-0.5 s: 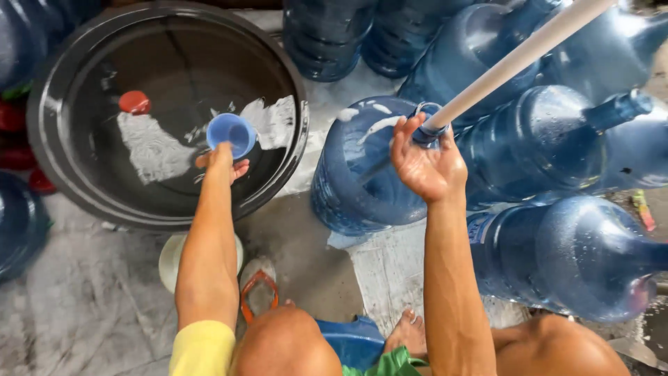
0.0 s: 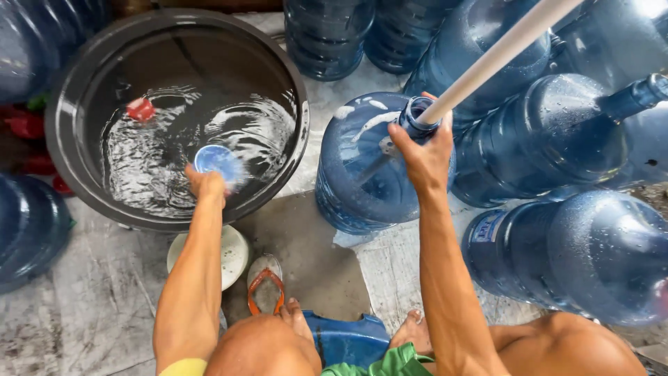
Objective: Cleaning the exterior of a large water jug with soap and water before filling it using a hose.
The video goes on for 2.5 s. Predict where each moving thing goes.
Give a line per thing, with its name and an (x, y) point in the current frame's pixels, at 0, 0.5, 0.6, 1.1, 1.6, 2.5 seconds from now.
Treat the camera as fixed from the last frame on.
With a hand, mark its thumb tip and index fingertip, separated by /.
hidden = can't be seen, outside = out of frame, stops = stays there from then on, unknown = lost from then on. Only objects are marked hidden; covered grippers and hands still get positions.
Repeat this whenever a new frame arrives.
small blue plastic cup: (217, 166) (342, 48) (363, 41) (381, 29) (301, 91) (336, 67)
large blue water jug: (378, 162) (387, 165) (390, 163) (383, 158) (391, 158) (386, 152)
left hand: (210, 175)/(193, 159) (341, 84)/(306, 39) (356, 74)/(322, 22) (372, 54)/(344, 5) (310, 96)/(256, 87) (340, 88)/(300, 65)
right hand: (389, 130)/(428, 101) (378, 116)/(385, 91) (380, 112)/(389, 88) (363, 132)/(409, 106) (379, 100)/(402, 83) (374, 98)/(400, 93)

